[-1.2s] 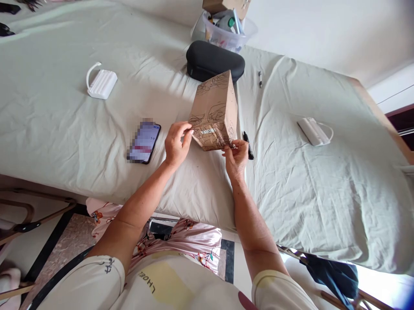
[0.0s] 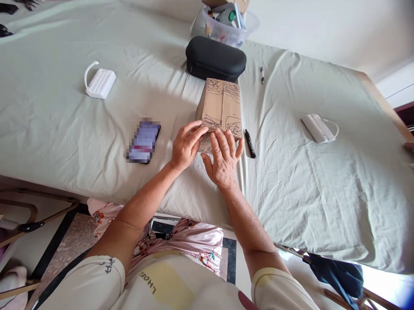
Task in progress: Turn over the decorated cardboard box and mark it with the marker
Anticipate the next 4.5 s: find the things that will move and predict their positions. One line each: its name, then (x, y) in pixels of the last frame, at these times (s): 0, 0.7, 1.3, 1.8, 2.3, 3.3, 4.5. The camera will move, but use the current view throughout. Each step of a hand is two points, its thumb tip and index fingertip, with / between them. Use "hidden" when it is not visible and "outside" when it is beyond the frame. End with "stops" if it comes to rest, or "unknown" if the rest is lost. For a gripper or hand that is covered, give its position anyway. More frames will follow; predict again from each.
right hand: (201, 153)/(206, 133) (229, 143)/(228, 143) (216, 150)/(218, 149) (216, 150)/(217, 147) (226, 143)/(223, 148) (246, 144)/(245, 136) (211, 157)/(210, 155)

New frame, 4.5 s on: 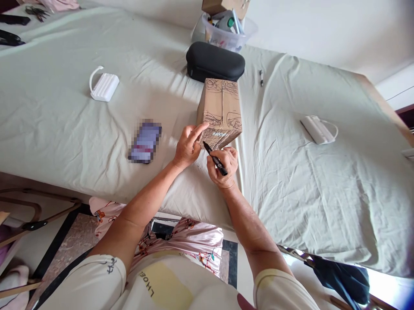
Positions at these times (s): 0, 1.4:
black marker: (215, 158) (239, 148)
left hand: (201, 138)/(206, 125) (199, 146)/(200, 142)
right hand: (210, 156)/(209, 155) (230, 148)/(235, 142)

